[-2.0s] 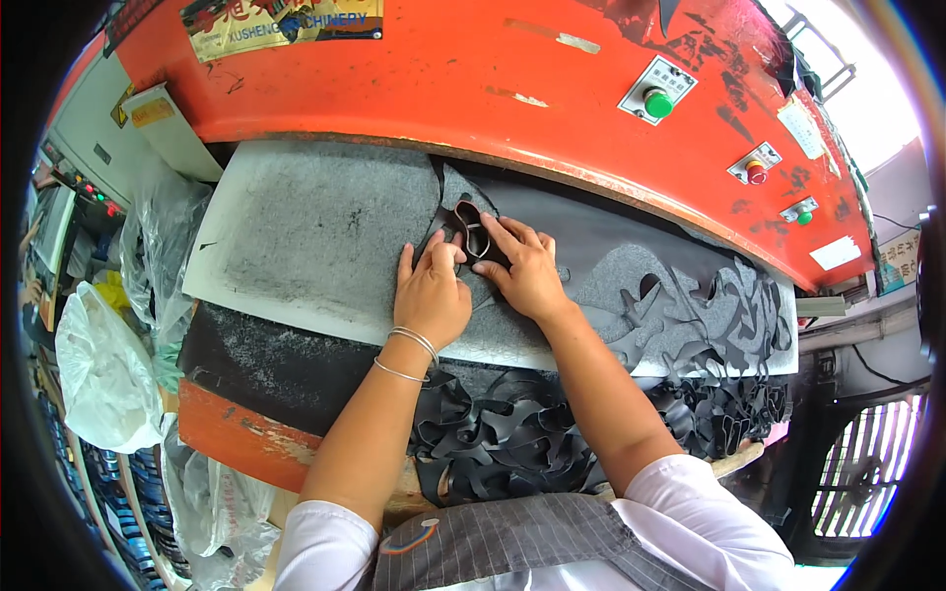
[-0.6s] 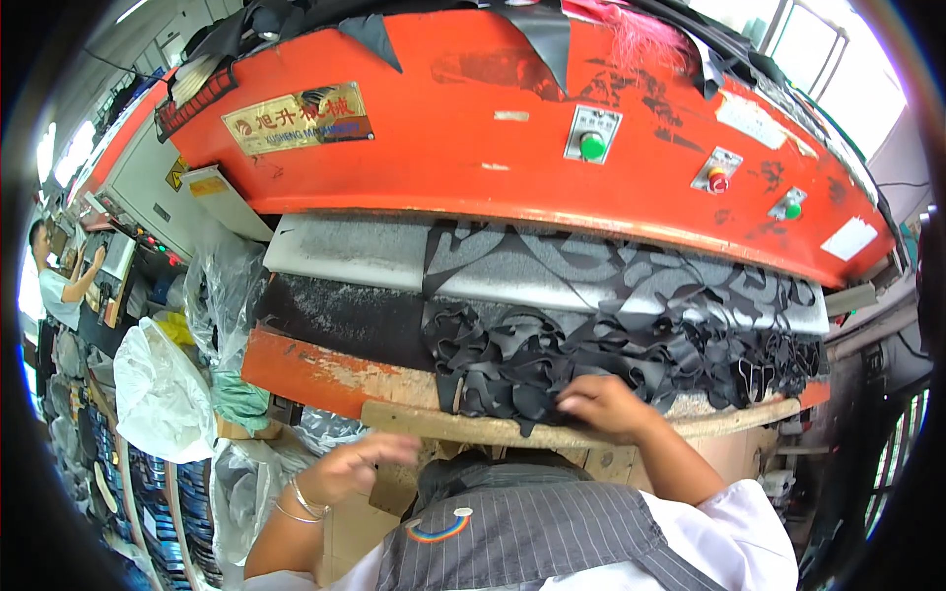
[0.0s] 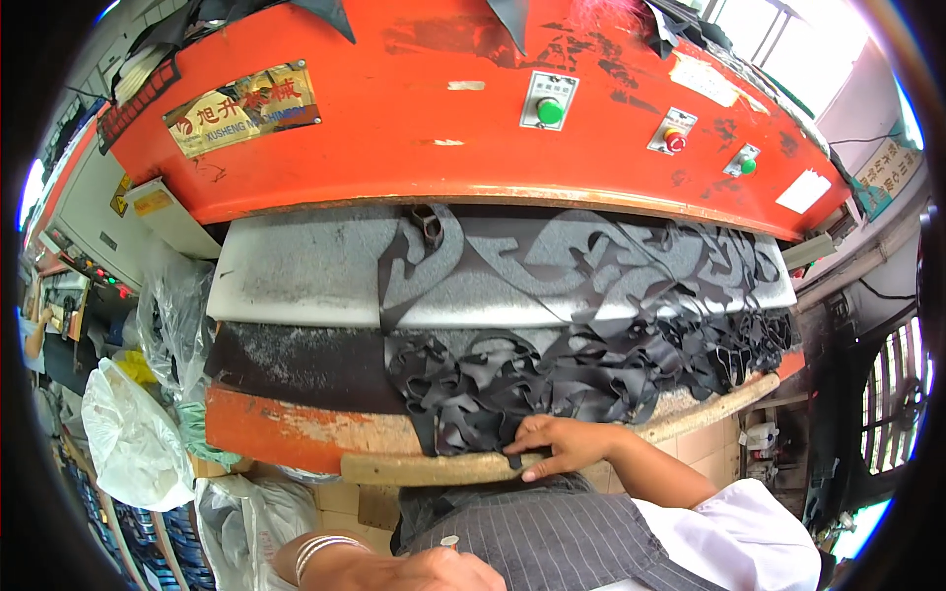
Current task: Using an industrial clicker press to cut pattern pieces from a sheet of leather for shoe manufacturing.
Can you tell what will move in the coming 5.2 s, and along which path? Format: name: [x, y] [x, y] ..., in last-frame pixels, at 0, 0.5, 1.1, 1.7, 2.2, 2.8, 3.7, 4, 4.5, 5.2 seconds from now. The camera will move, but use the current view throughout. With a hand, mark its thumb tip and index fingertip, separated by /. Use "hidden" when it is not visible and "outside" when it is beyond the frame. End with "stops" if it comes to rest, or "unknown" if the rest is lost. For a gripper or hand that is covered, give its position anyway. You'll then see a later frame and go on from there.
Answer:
small metal cutting die: [429, 226] [439, 171] [721, 61] [706, 25] [706, 25] hidden hidden hidden hidden hidden
large curved metal cutting die: hidden hidden hidden [744, 330] [744, 330] [744, 330] [752, 345] [738, 334] [676, 336] [670, 361]
black leather sheet with cutouts: [569, 295] [569, 295] [569, 295] [591, 262] [616, 258] [668, 247] [643, 247] [599, 253] [593, 243] [589, 257]
sliding press table with white cutting board and wooden handle: [495, 337] [547, 327] stops
right hand: [526, 471]/[510, 444] [418, 207]/[446, 196] [722, 68]/[726, 50] [729, 72]/[738, 62] [698, 228]/[701, 224] [731, 266]/[734, 261] [784, 338]/[791, 320] [740, 376]/[748, 346] [656, 288]/[663, 252] [699, 401]/[688, 359]

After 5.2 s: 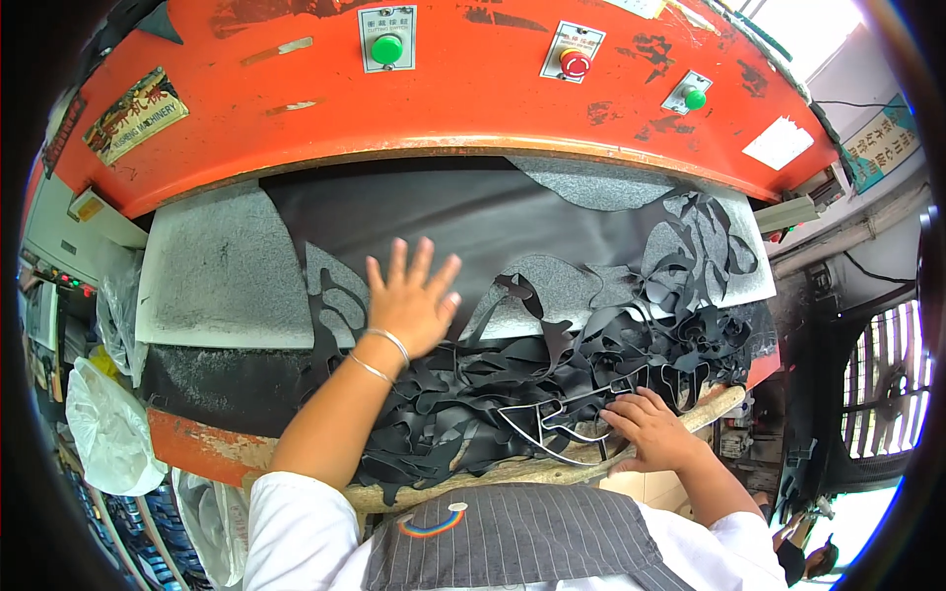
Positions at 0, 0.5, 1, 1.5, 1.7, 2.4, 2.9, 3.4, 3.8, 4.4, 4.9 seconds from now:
large curved metal cutting die: [569, 427] [596, 401] [396, 266] [416, 255] [413, 262] [422, 293] [422, 293] [422, 293] [422, 293] [470, 194] [482, 209]
left hand: [450, 298]/[447, 258] [399, 331]/[403, 305] [386, 329]/[371, 312] [385, 319]/[373, 305] [386, 322]/[374, 308] [363, 288]/[354, 282] [435, 491]/[411, 502] [441, 519]/[432, 519] [422, 422]/[414, 412] [396, 331]/[393, 310] [405, 273]/[393, 250]
right hand: [612, 467]/[603, 415] [659, 478]/[650, 407] [445, 322]/[432, 275] [478, 286]/[486, 251] [481, 290]/[490, 261] [733, 222]/[743, 203] [681, 373]/[717, 327] [507, 519]/[504, 501] [447, 399]/[427, 382] [493, 135]/[487, 123] [527, 192]/[532, 185]

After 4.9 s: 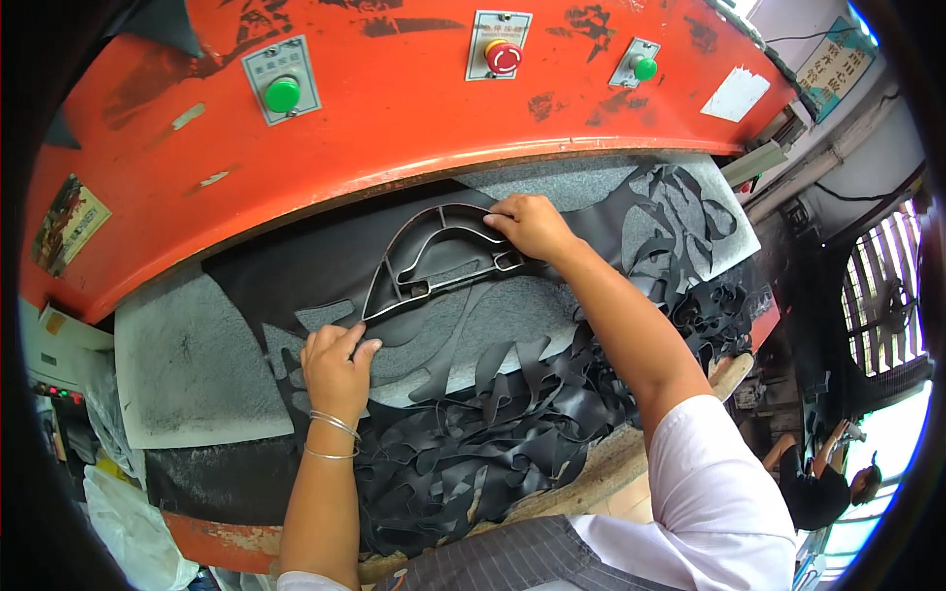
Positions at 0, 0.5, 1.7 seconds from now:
left hand: [374, 350]/[354, 327] [370, 341]/[358, 337] [285, 284]/[269, 353]
right hand: [487, 226]/[492, 215] [530, 279]/[526, 228] [764, 115]/[791, 111]

